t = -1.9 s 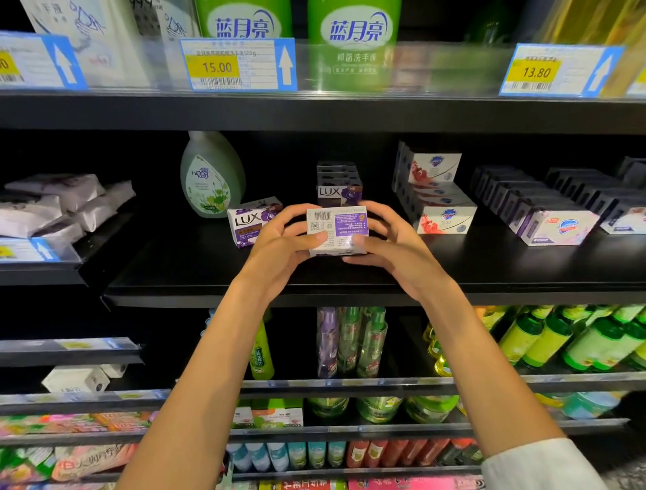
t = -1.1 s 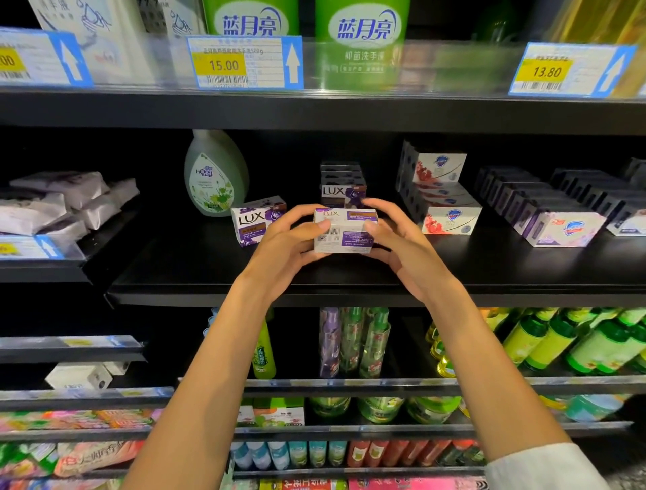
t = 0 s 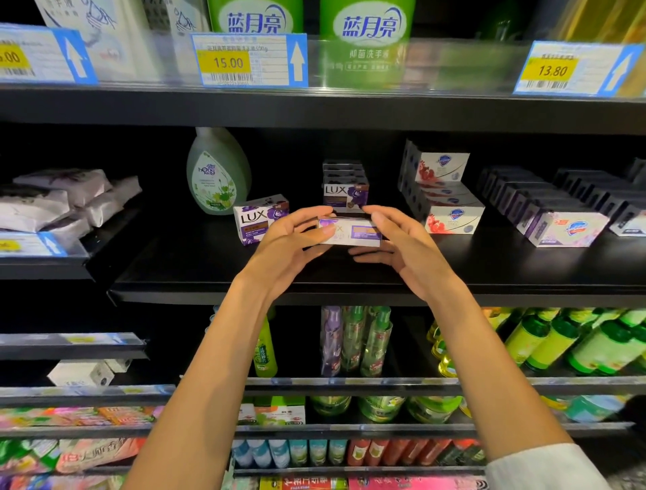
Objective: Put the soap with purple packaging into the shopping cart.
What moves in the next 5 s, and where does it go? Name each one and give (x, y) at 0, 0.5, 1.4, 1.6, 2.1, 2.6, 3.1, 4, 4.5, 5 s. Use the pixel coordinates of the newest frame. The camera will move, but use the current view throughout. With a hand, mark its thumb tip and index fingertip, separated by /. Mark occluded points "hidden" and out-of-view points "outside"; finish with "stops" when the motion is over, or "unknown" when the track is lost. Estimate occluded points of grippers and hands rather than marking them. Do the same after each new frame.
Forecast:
purple and white LUX soap box: (349, 229) (350, 232) (332, 229) (311, 238) (274, 230) stops
purple and white LUX soap box: (346, 195) (346, 195) (346, 195) (346, 195) (346, 195) (346, 195) (345, 197) (363, 215) (372, 225) (366, 233)
left hand: (333, 230)/(334, 213) (332, 229)/(331, 215) (323, 238)/(314, 215) (302, 250)/(293, 223) (268, 239)/(252, 213) (263, 237)/(239, 204) (318, 291)/(312, 260) (318, 290)/(311, 260) (349, 224)/(341, 212) (340, 216)/(343, 220)
right hand: (371, 218)/(363, 211) (367, 232)/(370, 207) (359, 244)/(369, 213) (356, 276)/(358, 247) (354, 276)/(355, 250) (357, 255)/(357, 239) (348, 200)/(359, 178) (372, 215)/(379, 213) (383, 223)/(381, 216) (373, 230)/(375, 214)

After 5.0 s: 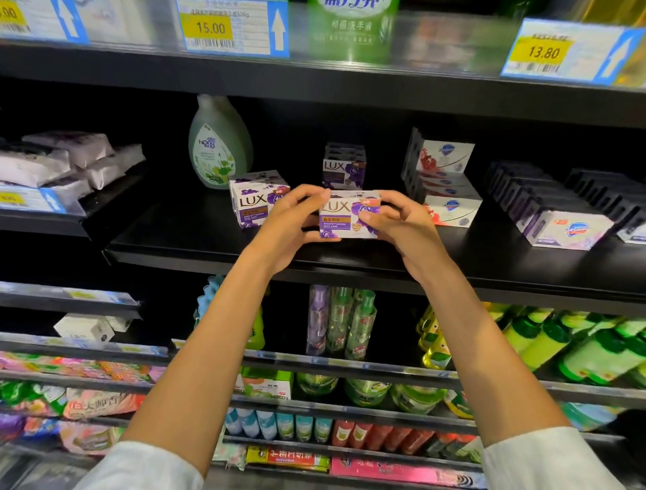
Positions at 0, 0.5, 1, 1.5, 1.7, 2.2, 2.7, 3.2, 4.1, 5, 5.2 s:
purple and white LUX soap box: (350, 214) (352, 210) (347, 208) (346, 213) (349, 209) (350, 209) (350, 209) (346, 207) (343, 211) (293, 227) (274, 223)
left hand: (328, 196)/(331, 201) (331, 201)/(330, 199) (331, 204)/(334, 198) (334, 223)/(333, 195) (334, 211)/(330, 190) (333, 224)/(330, 192) (330, 196)/(336, 199) (330, 207)/(331, 200) (332, 220)/(329, 191) (288, 231)/(271, 205) (270, 227)/(251, 199)
right hand: (361, 213)/(364, 198) (371, 199)/(362, 207) (364, 212)/(363, 192) (368, 209)/(364, 198) (369, 209)/(371, 191) (365, 213)/(362, 199) (362, 218)/(369, 192) (366, 200)/(357, 203) (363, 209)/(364, 196) (342, 235)/(344, 215) (341, 242)/(344, 225)

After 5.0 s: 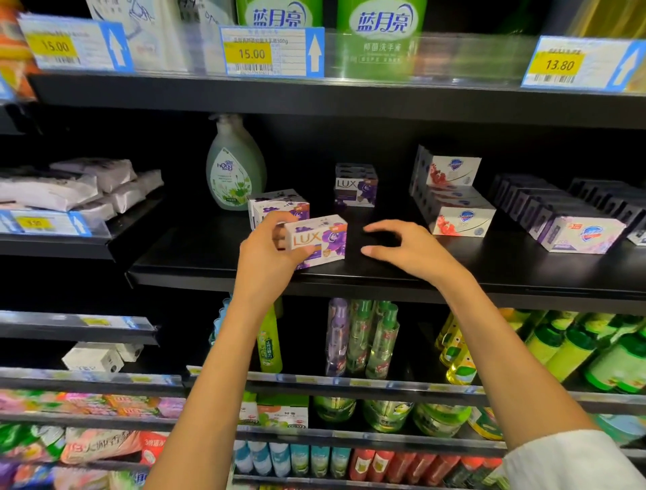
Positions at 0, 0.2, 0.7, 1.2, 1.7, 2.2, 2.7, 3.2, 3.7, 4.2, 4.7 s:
purple and white LUX soap box: (317, 241) (298, 238) (287, 226) (283, 231) stops
purple and white LUX soap box: (355, 192) (355, 192) (355, 192) (355, 192) (351, 192) (356, 201) (381, 222) (375, 227) (376, 229) (372, 228) (372, 233)
left hand: (312, 245)/(294, 220) (294, 242)/(274, 215) (284, 233)/(265, 207) (316, 287)/(307, 262) (312, 283)/(307, 260) (312, 282)/(308, 259) (341, 256)/(335, 227) (354, 227)/(351, 215) (354, 234)/(351, 215) (358, 230)/(357, 220) (358, 243)/(356, 209)
right hand: (363, 248)/(363, 229) (362, 255)/(362, 238) (362, 255)/(361, 238) (363, 207)/(372, 196) (352, 197)/(373, 184) (362, 203)/(375, 195) (395, 222)/(401, 214) (389, 226)/(396, 216) (398, 209)/(392, 218) (392, 223)/(388, 216) (387, 230)/(388, 211)

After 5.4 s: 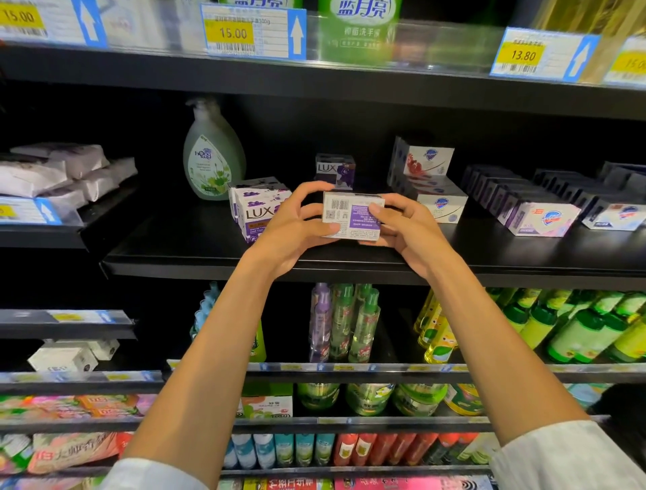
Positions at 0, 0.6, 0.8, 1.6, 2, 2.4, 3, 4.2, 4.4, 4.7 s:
purple and white LUX soap box: (353, 216) (351, 212) (349, 211) (351, 215) (353, 213) (353, 219) (340, 226) (276, 226) stops
left hand: (339, 230)/(334, 194) (333, 207)/(335, 205) (334, 210)/(333, 203) (335, 223)/(331, 196) (337, 230)/(333, 193) (341, 221)/(337, 201) (336, 226)/(327, 204) (267, 243)/(248, 216) (308, 267)/(302, 252) (327, 273)/(322, 248)
right hand: (370, 209)/(364, 203) (366, 212)/(362, 198) (369, 204)/(357, 203) (364, 221)/(367, 188) (369, 214)/(366, 198) (367, 220)/(368, 193) (361, 233)/(357, 200) (344, 238)/(340, 232) (344, 216)/(343, 212) (337, 191)/(346, 174)

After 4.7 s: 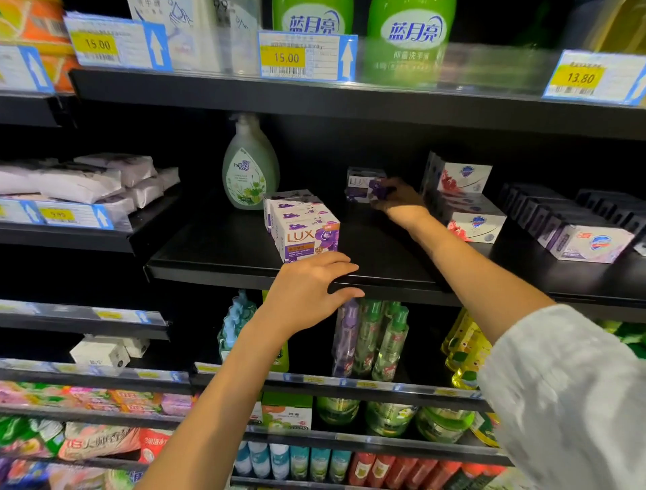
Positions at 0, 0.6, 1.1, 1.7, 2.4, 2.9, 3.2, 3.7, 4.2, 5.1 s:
purple and white LUX soap box: (365, 188) (363, 188) (366, 196) (413, 229) (410, 235) (410, 232) (408, 228) (410, 234) stops
left hand: (359, 289)/(353, 263) (363, 284)/(357, 260) (362, 285)/(356, 261) (365, 282)/(358, 258) (391, 230)/(390, 213) (389, 220)/(394, 221) (388, 225)/(393, 219) (390, 231)/(386, 212) (393, 243)/(387, 210) (392, 228)/(393, 221)
right hand: (369, 205)/(379, 188) (364, 195)/(379, 178) (368, 199)/(383, 193) (422, 229)/(425, 222) (418, 233)/(418, 224) (417, 237)/(419, 215) (424, 221)/(412, 219) (420, 245)/(423, 211) (419, 236)/(419, 215) (430, 216)/(416, 217)

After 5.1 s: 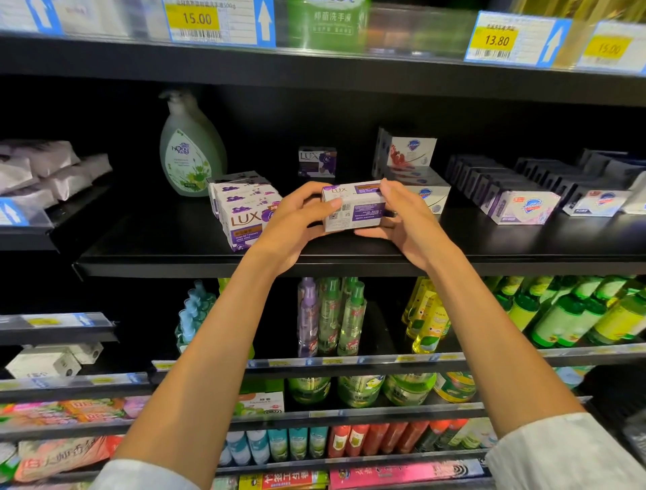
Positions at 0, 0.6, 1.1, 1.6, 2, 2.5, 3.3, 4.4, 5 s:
purple and white LUX soap box: (353, 206) (357, 208) (355, 207) (354, 207) (352, 207) (352, 212) (243, 172) stops
left hand: (338, 204)/(339, 197) (342, 206)/(341, 194) (340, 213)/(336, 190) (341, 207)/(333, 183) (342, 217)/(336, 193) (343, 219)/(336, 191) (238, 178)/(223, 148) (348, 277)/(342, 233) (344, 267)/(342, 234)
right hand: (375, 189)/(363, 192) (370, 209)/(369, 195) (378, 190)/(365, 191) (370, 208)/(368, 191) (366, 209)/(368, 184) (364, 217)/(366, 189) (339, 244)/(335, 228) (329, 193)/(335, 178) (319, 170)/(336, 145)

